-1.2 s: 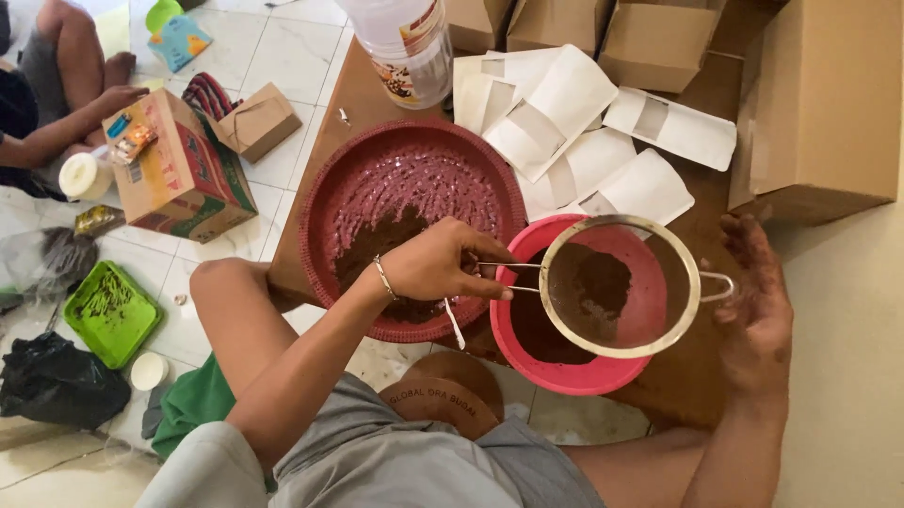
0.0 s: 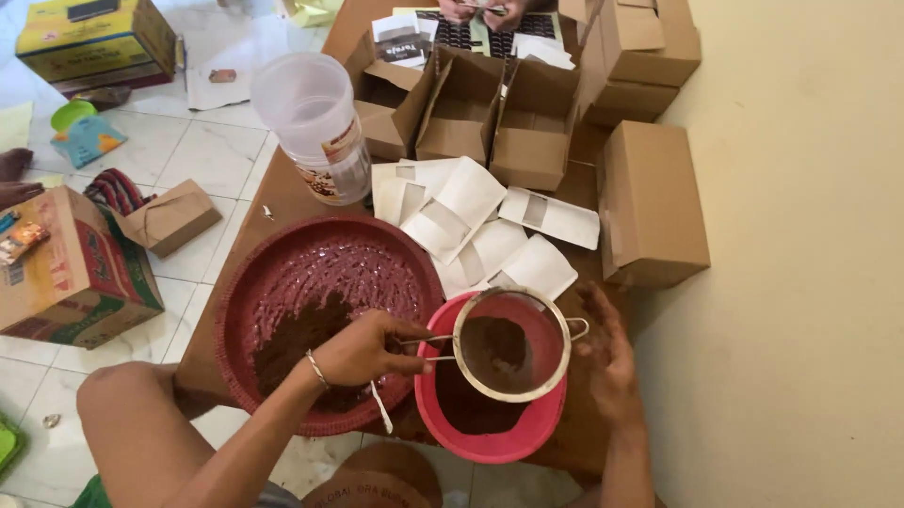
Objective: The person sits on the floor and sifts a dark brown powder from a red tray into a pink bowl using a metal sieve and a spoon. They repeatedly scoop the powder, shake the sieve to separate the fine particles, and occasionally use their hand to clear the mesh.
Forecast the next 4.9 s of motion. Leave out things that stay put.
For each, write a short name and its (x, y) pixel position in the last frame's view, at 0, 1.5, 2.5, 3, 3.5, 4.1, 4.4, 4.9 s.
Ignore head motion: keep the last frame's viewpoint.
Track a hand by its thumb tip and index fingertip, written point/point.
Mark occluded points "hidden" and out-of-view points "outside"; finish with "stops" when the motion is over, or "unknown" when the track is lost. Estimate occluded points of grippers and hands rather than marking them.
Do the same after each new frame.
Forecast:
round metal sieve: (511, 344) (523, 350) (525, 365) (512, 363) (506, 375) (495, 382) (490, 363) (500, 377)
left hand: (424, 369)/(442, 343) (435, 353)/(447, 330) (438, 363)/(452, 342) (423, 378)/(440, 352) (413, 381)/(430, 357) (400, 373)/(420, 351) (391, 364)/(412, 346) (403, 362)/(425, 340)
right hand: (579, 341)/(589, 287) (584, 368)/(604, 292) (588, 386)/(608, 310) (574, 386)/(596, 328) (583, 400)/(610, 345) (586, 412)/(622, 359) (577, 401)/(608, 351) (567, 406)/(610, 344)

